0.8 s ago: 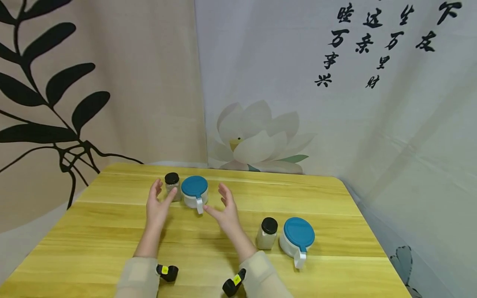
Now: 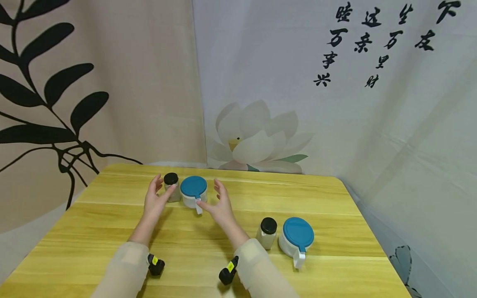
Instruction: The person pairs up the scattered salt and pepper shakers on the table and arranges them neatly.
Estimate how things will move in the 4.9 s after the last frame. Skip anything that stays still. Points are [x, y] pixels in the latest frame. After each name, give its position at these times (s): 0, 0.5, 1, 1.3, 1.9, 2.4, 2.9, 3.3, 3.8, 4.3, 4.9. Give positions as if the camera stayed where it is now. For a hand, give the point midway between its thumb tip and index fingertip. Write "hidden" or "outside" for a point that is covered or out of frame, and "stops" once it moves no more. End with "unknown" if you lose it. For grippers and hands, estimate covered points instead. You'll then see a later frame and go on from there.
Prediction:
right hand: [202, 189] [198, 187] [195, 186] [196, 185] [193, 182] [191, 182] unknown

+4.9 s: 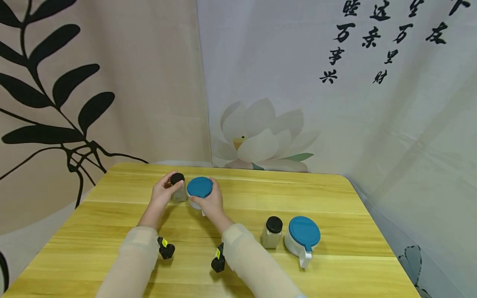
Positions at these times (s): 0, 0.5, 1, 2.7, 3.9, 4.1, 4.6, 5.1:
glass shaker with black cap: [178, 186] [179, 187] [179, 188] hidden [183, 195] [184, 197] [184, 199] [185, 201]
white jar with blue lid: [200, 192] [201, 192] [203, 193] [207, 195] [211, 199] [211, 201] [213, 202] [214, 205]
right hand: [197, 186] [198, 185] [199, 186] [203, 189] [206, 193] [207, 194] [208, 196] [210, 198]

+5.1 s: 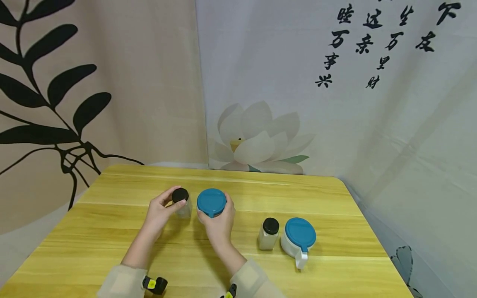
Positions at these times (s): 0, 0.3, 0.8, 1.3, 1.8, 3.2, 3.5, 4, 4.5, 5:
glass shaker with black cap: [182, 203] [183, 205] [184, 207] [184, 210] [184, 214] [184, 223] stops
white jar with blue lid: [211, 206] [212, 208] [213, 211] [212, 214] [214, 216] [213, 225] [213, 227] stops
left hand: [179, 193] [180, 194] [181, 197] [181, 200] [182, 203] [182, 214] stops
right hand: [207, 200] [208, 201] [208, 204] [209, 207] [210, 209] [209, 219] [209, 221] stops

